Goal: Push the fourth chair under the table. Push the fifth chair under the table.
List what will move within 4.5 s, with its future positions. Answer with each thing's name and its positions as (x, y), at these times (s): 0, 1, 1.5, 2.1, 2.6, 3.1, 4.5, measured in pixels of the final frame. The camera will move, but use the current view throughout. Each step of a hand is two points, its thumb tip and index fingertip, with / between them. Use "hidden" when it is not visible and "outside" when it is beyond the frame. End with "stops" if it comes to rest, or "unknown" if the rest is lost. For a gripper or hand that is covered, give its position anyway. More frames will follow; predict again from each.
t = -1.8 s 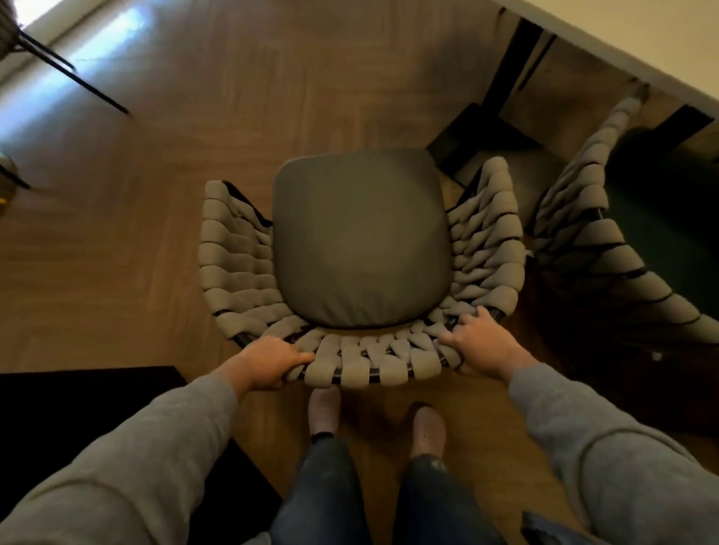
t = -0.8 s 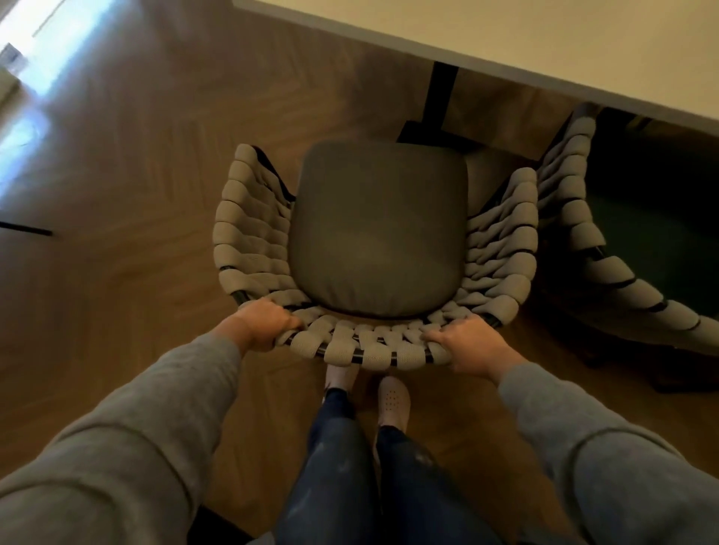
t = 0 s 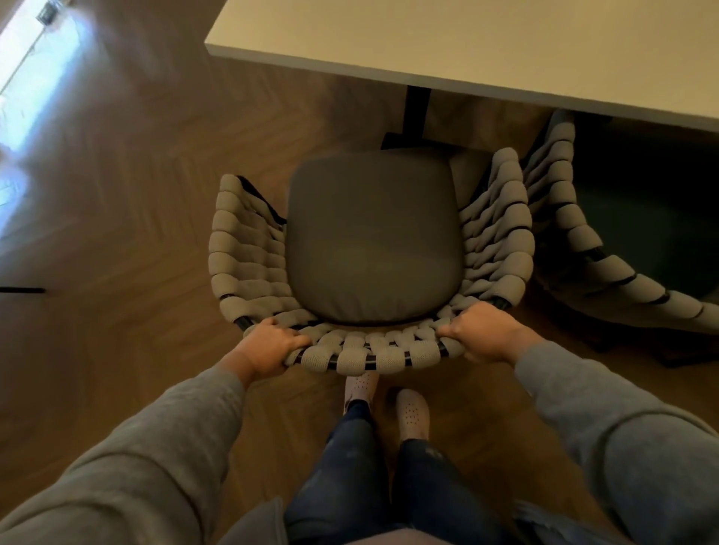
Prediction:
woven chair with gray cushion: (373, 247) (390, 199) (395, 172) (396, 164) (432, 198) (432, 198) hidden
left hand: (297, 352)/(312, 339) (304, 271)/(326, 265) (307, 220)/(325, 217) (309, 213)/(330, 208) (271, 185)/(283, 139) (142, 106)/(134, 86) outside
right hand: (452, 342)/(441, 339) (453, 304)/(434, 286) (437, 255)/(427, 240) (428, 258)/(427, 236) (316, 181)/(322, 153) (169, 106)/(181, 80) outside

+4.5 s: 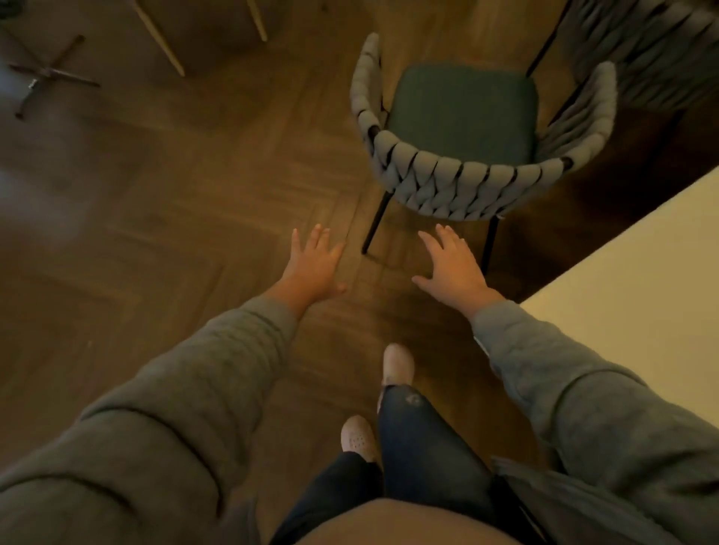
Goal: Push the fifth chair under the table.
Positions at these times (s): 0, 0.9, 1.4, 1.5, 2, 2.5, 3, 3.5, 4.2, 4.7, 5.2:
woven chair with green cushion: (472, 129) (454, 91) (437, 105) (428, 107) (366, 107) (384, 117) (452, 130) (462, 136) (473, 160) (488, 181) (526, 211)
left hand: (347, 285)/(339, 239) (401, 160)/(426, 155) (366, 160)/(388, 161) (351, 159)/(376, 161) (273, 116)/(293, 130) (296, 88)/(308, 102) (377, 69)/(383, 86) (412, 42)/(411, 63) (458, 44)/(453, 63) (471, 52)/(468, 68) (534, 64)/(528, 81)
right hand: (414, 274)/(425, 225) (505, 188)/(495, 171) (451, 191)/(453, 188) (432, 192)/(437, 188) (302, 180)/(317, 178) (327, 185)/(344, 183) (374, 167)/(384, 167) (364, 131)/(376, 137) (375, 108)/(386, 118) (392, 120)/(402, 128) (437, 131)/(446, 140)

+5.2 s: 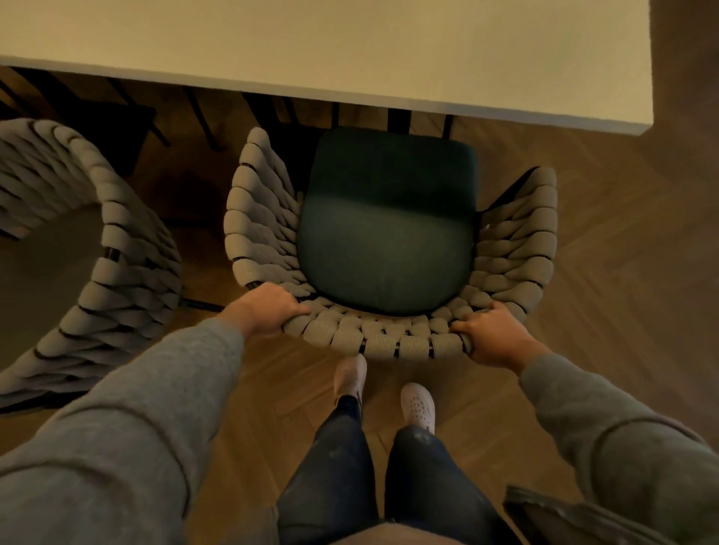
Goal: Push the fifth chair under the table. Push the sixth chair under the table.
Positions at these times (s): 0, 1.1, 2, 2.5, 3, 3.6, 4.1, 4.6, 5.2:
woven chair with green cushion: (388, 236) (385, 201) (297, 203) stops
woven chair with gray cushion: (67, 270) (67, 270) (67, 270) (67, 270) (67, 277) (47, 343) (80, 368) (155, 360) (138, 302)
left hand: (291, 317)/(309, 311) (279, 257)/(298, 234) (166, 277)/(132, 242) (128, 251)/(91, 233) (124, 256)/(112, 238) (60, 422)/(70, 390) (35, 538)/(62, 493) outside/(129, 508) (16, 468)/(53, 431)
right hand: (462, 341)/(449, 330) (441, 289)/(430, 277) (286, 270)/(286, 214) (123, 186)/(70, 176) (112, 174)/(99, 190) (97, 265)/(85, 280) (138, 372)/(138, 374) (214, 465)/(200, 448) (152, 406)/(151, 397)

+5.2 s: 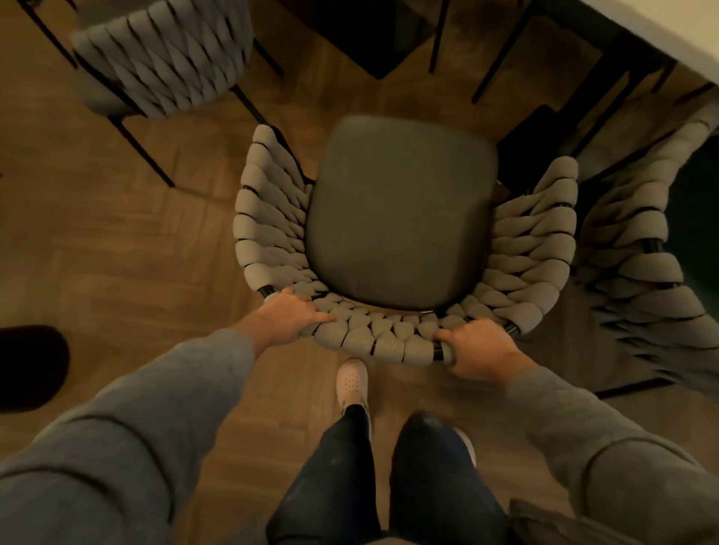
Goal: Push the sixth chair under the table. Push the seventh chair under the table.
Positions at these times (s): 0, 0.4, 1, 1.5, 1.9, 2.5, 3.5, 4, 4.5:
woven chair with gray cushion: (401, 225) (411, 174) (412, 141) (426, 133) (447, 138) (482, 104) (506, 84) (380, 55) (380, 55)
left hand: (303, 323)/(335, 310) (306, 240)/(337, 234) (315, 205)/(345, 192) (328, 209)/(358, 201) (336, 181)/(363, 183) (377, 112)/(395, 120) (400, 97)/(430, 73) (345, 65)/(359, 27) outside
right hand: (443, 355)/(434, 341) (425, 287)/(423, 273) (444, 240)/(432, 230) (468, 238)/(456, 231) (459, 251)/(452, 242) (471, 196)/(470, 187) (481, 174)/(484, 159) (388, 50)/(409, 17) outside

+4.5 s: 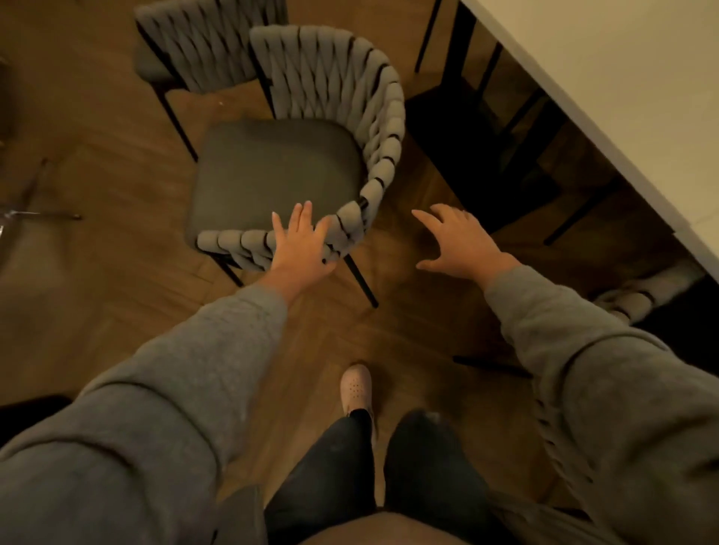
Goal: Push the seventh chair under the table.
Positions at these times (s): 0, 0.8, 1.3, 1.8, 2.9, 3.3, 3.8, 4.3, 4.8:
woven chair with gray cushion: (286, 169) (290, 173) (292, 184) (282, 245) (315, 340) (354, 305) (422, 250) (443, 211) (455, 173)
left hand: (337, 260)/(327, 215) (385, 196)/(369, 169) (372, 228)/(366, 202) (301, 351)/(312, 318) (220, 465)/(251, 448) (229, 362)/(262, 364) (305, 260)/(331, 269) (328, 216)/(348, 228) (348, 162)/(369, 178)
right hand: (417, 264)/(416, 206) (403, 136)/(374, 129) (403, 162)/(390, 162) (391, 262)/(379, 255) (378, 488)/(366, 458) (350, 452)/(352, 421) (388, 365)/(395, 345) (406, 321)/(410, 308) (404, 265)/(411, 254)

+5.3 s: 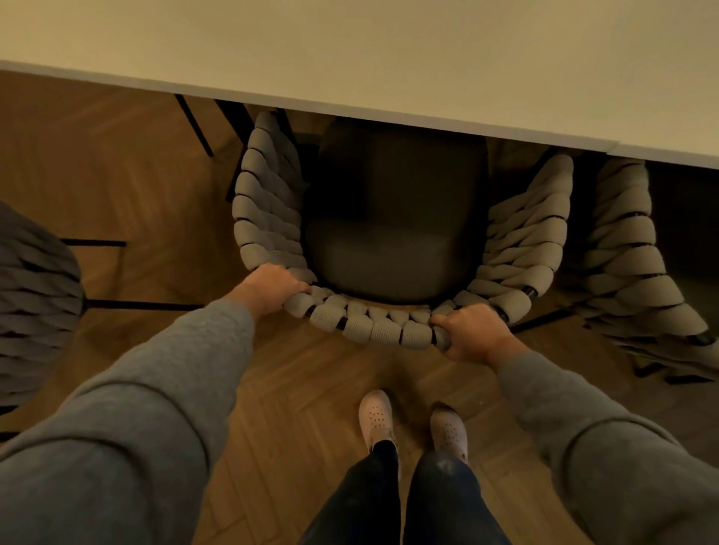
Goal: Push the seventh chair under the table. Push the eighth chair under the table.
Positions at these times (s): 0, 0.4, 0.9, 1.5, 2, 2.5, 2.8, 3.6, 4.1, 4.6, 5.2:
woven chair with gray cushion: (393, 225) (384, 212) (381, 204) (113, 211) stops
woven chair with gray cushion: (34, 303) (34, 303) (34, 303) (34, 303) (34, 303) (34, 303) outside outside (17, 348) (36, 352) (75, 405)
left hand: (291, 294)/(313, 283) (279, 275)/(300, 265) (276, 273)/(298, 255) (158, 309)/(139, 262) outside outside (1, 229)/outside (36, 332)/(26, 311) (61, 461)/(71, 421) (80, 464)/(86, 446) outside
right hand: (436, 338)/(425, 322) (422, 316)/(413, 300) (412, 327)/(411, 301) (210, 258)/(190, 233) (28, 228)/outside outside outside (24, 229)/(20, 240) (114, 321)/(99, 328) (146, 323)/(144, 327) (160, 471)/(162, 461)

